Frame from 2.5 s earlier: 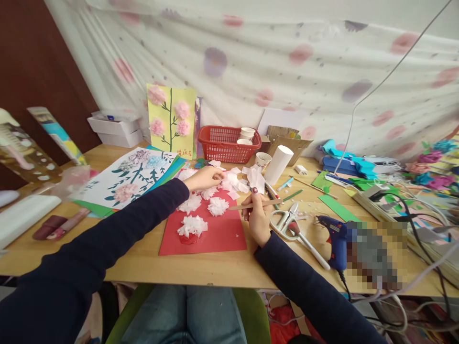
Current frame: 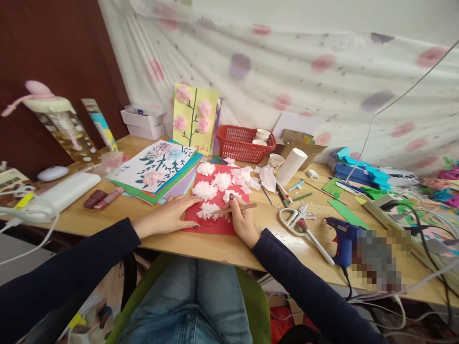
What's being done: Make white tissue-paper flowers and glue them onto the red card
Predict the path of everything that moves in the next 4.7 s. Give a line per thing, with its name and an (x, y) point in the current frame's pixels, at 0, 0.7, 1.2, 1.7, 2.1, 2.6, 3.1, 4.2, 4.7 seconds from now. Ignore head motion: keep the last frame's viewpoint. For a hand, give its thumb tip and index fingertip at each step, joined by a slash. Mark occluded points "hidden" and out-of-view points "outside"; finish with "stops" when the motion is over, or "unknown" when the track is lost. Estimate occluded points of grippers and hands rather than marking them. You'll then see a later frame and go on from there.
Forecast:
metal tweezers: (235, 208) (259, 197) (258, 200) (247, 214) (236, 215) (231, 211) (249, 203) (266, 203) (263, 202)
small white tissue square: hidden (234, 171) (227, 181) (214, 213) (214, 211) hidden hidden hidden hidden
left hand: (197, 223)/(204, 201) (233, 176)/(230, 179) (226, 184)/(222, 188) (210, 212)/(213, 216) (207, 209)/(215, 208) (194, 222)/(203, 195) (194, 217)/(207, 194) (242, 165)/(243, 165) (246, 171)/(243, 172)
right hand: (231, 195)/(226, 211) (261, 185)/(254, 196) (265, 185)/(253, 200) (244, 198)/(236, 217) (227, 203)/(226, 218) (219, 201)/(226, 214) (250, 189)/(242, 204) (267, 187)/(256, 205) (262, 188)/(253, 205)

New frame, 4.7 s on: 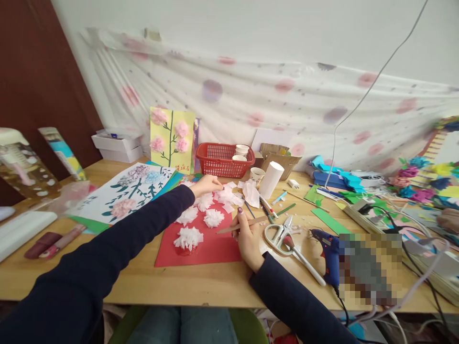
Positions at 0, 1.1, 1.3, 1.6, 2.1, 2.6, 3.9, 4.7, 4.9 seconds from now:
metal tweezers: (242, 225) (205, 246) (203, 246) (201, 245) (195, 236) (233, 222) (244, 216) (187, 214) (188, 212)
small white tissue square: (223, 189) (185, 236) (180, 239) (177, 242) hidden hidden hidden hidden hidden
small white tissue square: hidden hidden hidden hidden hidden hidden (181, 201) (176, 239) (176, 239)
left hand: (226, 189)/(223, 190) (175, 242)/(180, 243) (170, 249)/(182, 228) (170, 260)/(178, 224) (169, 257)/(177, 219) (175, 230)/(182, 212) (177, 200)/(179, 192) (167, 242)/(173, 223) (169, 246)/(175, 224)
right hand: (239, 209)/(233, 228) (191, 236)/(196, 254) (190, 236)/(197, 253) (188, 235)/(196, 251) (183, 228)/(192, 243) (228, 206)/(223, 224) (241, 199)/(234, 219) (180, 198)/(183, 225) (180, 199)/(183, 222)

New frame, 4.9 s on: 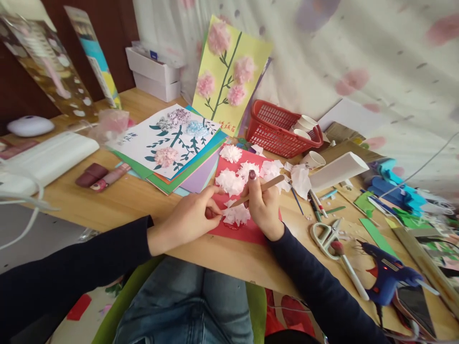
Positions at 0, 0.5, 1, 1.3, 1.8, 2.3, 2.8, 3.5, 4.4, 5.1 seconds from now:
metal tweezers: (255, 192) (249, 194) (236, 202) (232, 200) (294, 194) (334, 204) (348, 205) (341, 236) (256, 251) (246, 259)
small white tissue square: hidden hidden hidden hidden hidden hidden (278, 183) (228, 218) stops
left hand: (218, 216)/(226, 196) (220, 221)/(224, 194) (220, 231)/(224, 202) (217, 229)/(221, 208) (215, 230)/(223, 200) (259, 180)/(261, 181) (279, 181)/(278, 182) (230, 212)/(228, 213) (224, 226)/(233, 204) (220, 227)/(239, 199)
right hand: (251, 173)/(243, 200) (238, 178)/(237, 204) (222, 192)/(227, 210) (218, 192)/(225, 209) (294, 174)/(272, 203) (357, 188)/(329, 204) (367, 191)/(336, 203) (329, 215)/(306, 213) (242, 236)/(234, 235) (234, 234)/(226, 227)

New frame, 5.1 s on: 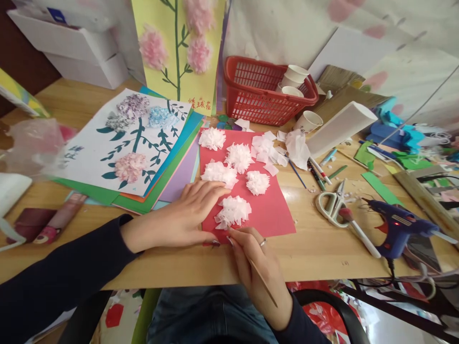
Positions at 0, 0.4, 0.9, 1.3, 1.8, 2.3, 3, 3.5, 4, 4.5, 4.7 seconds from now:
metal tweezers: (255, 269) (298, 263) (336, 240) (340, 244) (349, 256) (296, 236) (288, 226) (281, 220) (305, 230) (318, 235) (320, 240)
small white tissue square: hidden hidden hidden (281, 171) (268, 211) (257, 221) (252, 217) (247, 213) hidden hidden hidden
left hand: (219, 234)/(233, 197) (218, 236)/(232, 196) (249, 172)/(252, 168) (275, 171)/(281, 169) (268, 207)/(269, 200) (259, 216)/(259, 207) (219, 233)/(226, 194) (220, 233)/(228, 194) (215, 233)/(221, 192) (266, 159)/(272, 152) (270, 160)/(282, 145)
right hand: (236, 242)/(225, 236) (274, 243)/(261, 242) (332, 225)/(305, 230) (335, 228)/(306, 230) (338, 238)/(310, 239) (285, 225)/(273, 234) (273, 216)/(263, 228) (265, 212)/(255, 222) (293, 216)/(276, 232) (314, 222)/(288, 229) (313, 226)/(290, 237)

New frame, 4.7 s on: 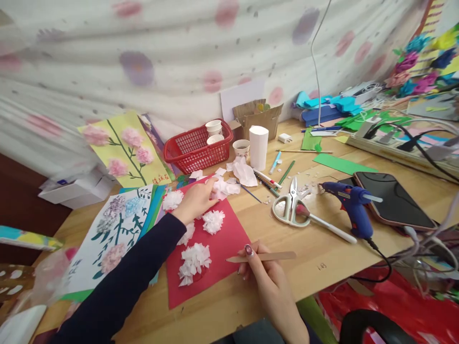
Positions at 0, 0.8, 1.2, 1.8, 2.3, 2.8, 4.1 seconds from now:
metal tweezers: (262, 257) (253, 264) (237, 275) (230, 274) (231, 258) (242, 258) (237, 267)
small white tissue square: (219, 195) (191, 245) (200, 269) (200, 264) hidden hidden hidden
small white tissue square: hidden (214, 204) (214, 204) (214, 204) (214, 204) (214, 204) (198, 263)
left hand: (215, 197)/(221, 181) (184, 246)/(184, 245) (193, 262)/(194, 269) (191, 286)/(190, 243) (192, 288)/(190, 240) (202, 210)/(211, 201) (184, 267)/(189, 265)
right hand: (246, 246)/(240, 265) (238, 254)/(233, 268) (220, 268)/(216, 282) (212, 267)/(208, 274) (216, 252)/(215, 270) (229, 248)/(225, 265) (223, 258)/(216, 268)

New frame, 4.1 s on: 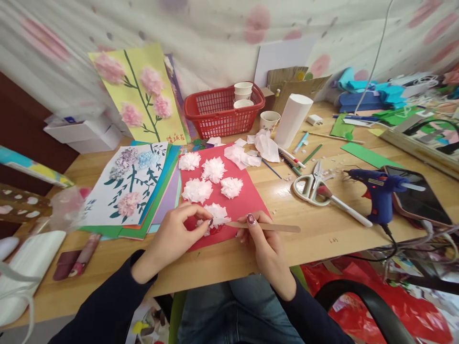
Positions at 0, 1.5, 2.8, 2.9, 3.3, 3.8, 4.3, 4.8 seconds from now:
metal tweezers: (263, 226) (240, 219) (284, 217) (284, 218) (286, 226) (244, 236) (235, 229) (230, 222)
small white tissue square: hidden hidden hidden (258, 139) (206, 194) (210, 228) (207, 226) hidden
left hand: (206, 220)/(209, 220) (208, 247)/(205, 202) (254, 151)/(262, 140) (251, 148)/(257, 135) (209, 207)/(208, 188) (207, 226)/(210, 209) (205, 239)/(205, 193) (205, 238)/(205, 192)
right hand: (250, 217)/(239, 225) (226, 215)/(226, 226) (276, 207)/(265, 223) (276, 207)/(265, 223) (273, 215)/(262, 228) (228, 229)/(225, 241) (221, 223)/(218, 232) (216, 217)/(215, 229)

